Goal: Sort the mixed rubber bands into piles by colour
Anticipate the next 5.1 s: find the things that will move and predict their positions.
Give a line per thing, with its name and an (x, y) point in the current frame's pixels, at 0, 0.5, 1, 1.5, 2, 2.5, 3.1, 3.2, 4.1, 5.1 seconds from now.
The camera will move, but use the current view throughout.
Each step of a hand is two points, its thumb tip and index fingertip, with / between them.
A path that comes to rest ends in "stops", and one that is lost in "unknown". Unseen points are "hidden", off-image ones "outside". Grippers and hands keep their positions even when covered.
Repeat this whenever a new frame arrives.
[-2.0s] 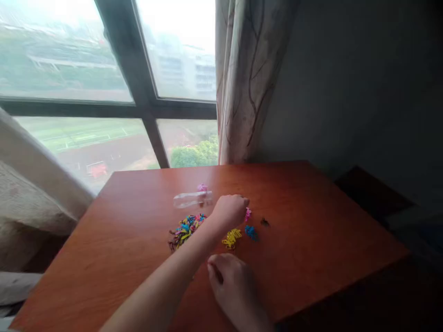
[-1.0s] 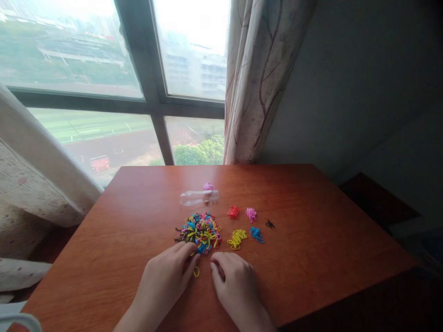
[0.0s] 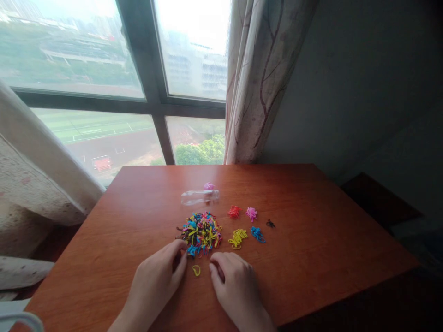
yellow rubber band: (197, 270) (197, 267) (215, 256) (239, 240) hidden hidden hidden hidden hidden hidden
black rubber band: hidden hidden hidden hidden hidden (189, 241) (189, 245) (188, 243) (245, 241) (273, 227)
left hand: (183, 254)/(187, 253) (187, 255)/(190, 254) (187, 258)/(191, 256) (189, 259)/(194, 258) (190, 257)/(194, 257) (190, 242)/(192, 238) (186, 245)/(187, 245) (185, 246)/(185, 247) (194, 261)/(197, 261) (182, 260)/(185, 257)
right hand: (217, 267)/(213, 271) (206, 273)/(202, 279) (223, 261)/(218, 268) (243, 242)/(239, 243) (231, 252)/(225, 255) (218, 265)/(212, 269) (218, 265)/(213, 270) (218, 265)/(212, 270) (248, 245)/(242, 245) (248, 245)/(242, 245)

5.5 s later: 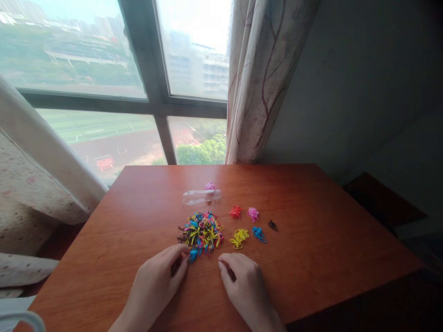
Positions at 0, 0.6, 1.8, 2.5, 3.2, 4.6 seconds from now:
small bunch of blue rubber bands: (194, 254) (200, 249) (247, 233) hidden hidden hidden
blue rubber band: hidden hidden hidden hidden (218, 263) (211, 255)
left hand: (185, 258)/(189, 256) (196, 257)/(197, 261) (242, 235)/(245, 236) (218, 243)/(224, 245) (191, 269)/(201, 268) (192, 259)/(199, 258)
right hand: (225, 263)/(218, 267) (224, 264)/(217, 266) (218, 266)/(212, 266) (218, 263)/(215, 273) (259, 261)/(251, 260) (217, 260)/(212, 260)

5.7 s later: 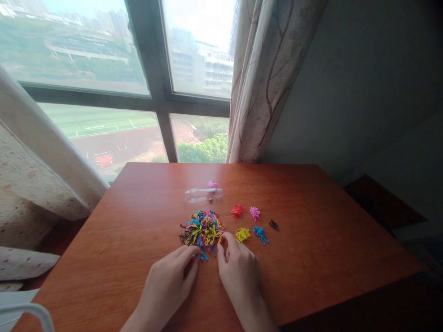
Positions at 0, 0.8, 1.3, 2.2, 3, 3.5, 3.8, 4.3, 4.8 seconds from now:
pink rubber band: (222, 237) (223, 242) (223, 241) (242, 211) hidden hidden hidden hidden hidden
blue rubber band: (204, 257) (204, 257) (204, 257) (204, 257) (204, 257) (204, 257) (206, 255) (216, 264) (268, 236)
left hand: (194, 259)/(201, 257) (195, 259)/(201, 257) (194, 260)/(202, 258) (193, 261)/(201, 259) (202, 250)/(205, 247) (197, 263)/(199, 265) (196, 263)/(201, 263) (207, 266)/(211, 267) (201, 264)/(207, 267)
right hand: (224, 246)/(222, 237) (228, 248)/(223, 252) (227, 247)/(222, 249) (244, 211)/(243, 218) (231, 254)/(225, 259) (223, 264)/(219, 272) (222, 266)/(217, 272) (218, 268)/(213, 269) (270, 239)/(267, 239)

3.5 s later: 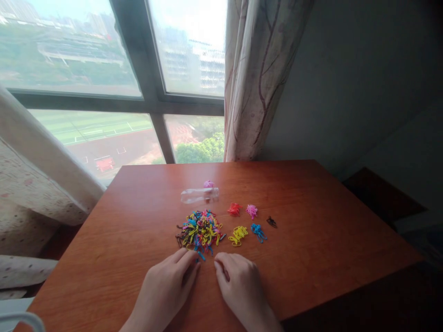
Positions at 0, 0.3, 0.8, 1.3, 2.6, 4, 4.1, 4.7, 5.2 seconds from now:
blue rubber band: (202, 256) (202, 255) (210, 264) (265, 233) hidden hidden hidden hidden hidden
blue rubber band: (210, 249) (210, 249) (210, 249) (210, 249) (212, 251) (263, 236) (263, 236) hidden hidden
left hand: (195, 264)/(197, 265) (194, 264)/(199, 264) (204, 266)/(208, 267) (199, 265)/(204, 267) (192, 264)/(197, 263) (193, 264)/(197, 263) (193, 263)/(197, 263) (203, 254)/(203, 255) (198, 259)/(202, 258)
right hand: (222, 263)/(217, 272) (220, 265)/(215, 272) (216, 268)/(211, 268) (268, 236)/(266, 236) (219, 257)/(215, 264) (266, 235)/(265, 240) (267, 235)/(266, 239) (236, 250)/(233, 255) (234, 252)/(231, 259)

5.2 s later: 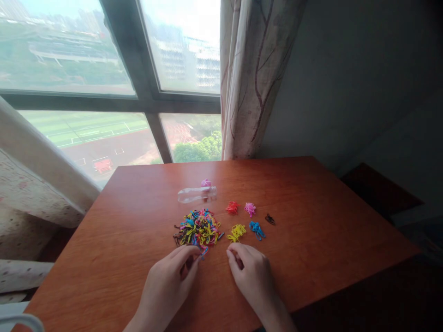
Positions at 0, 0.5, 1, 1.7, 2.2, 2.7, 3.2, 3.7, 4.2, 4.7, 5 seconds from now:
blue rubber band: (203, 255) (209, 251) (215, 248) (215, 254) (229, 248) (261, 232) hidden hidden hidden hidden hidden
red rubber band: (205, 251) (212, 233) (208, 248) (227, 207) (227, 209) (227, 209) (227, 209) hidden hidden hidden hidden
left hand: (196, 259)/(200, 257) (209, 235)/(213, 236) (204, 250)/(208, 252) (225, 207)/(227, 209) (214, 215)/(217, 217) (203, 246)/(208, 248) (192, 255)/(199, 252) (189, 261)/(196, 259) (191, 263)/(196, 264) (188, 262)/(194, 259) (188, 262)/(194, 260)
right hand: (233, 251)/(229, 257) (231, 252)/(226, 255) (220, 251)/(215, 251) (224, 257)/(216, 258) (235, 252)/(229, 252) (265, 233)/(261, 232) (265, 233)/(261, 232) (238, 246)/(231, 246) (221, 248)/(221, 236) (213, 257)/(206, 249) (226, 240)/(224, 226)

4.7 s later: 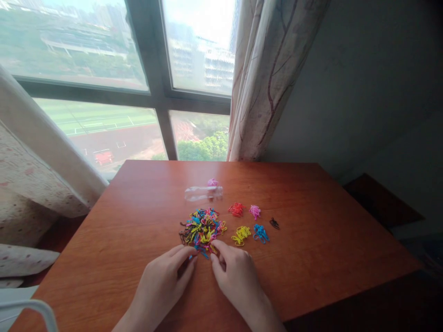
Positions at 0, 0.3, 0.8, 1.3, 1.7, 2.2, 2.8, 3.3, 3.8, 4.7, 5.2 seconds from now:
yellow rubber band: (224, 226) (224, 227) (218, 241) (219, 247) (220, 246) (226, 241) (224, 238) (225, 242) (244, 232) hidden hidden
right hand: (217, 256)/(210, 248) (230, 240)/(228, 226) (221, 248)/(215, 244) (228, 254)/(221, 250) (224, 254)/(219, 257) (233, 248)/(227, 250) (229, 244)/(224, 244) (231, 249)/(226, 250) (249, 236)/(245, 236) (216, 260)/(213, 257) (218, 258)/(213, 262)

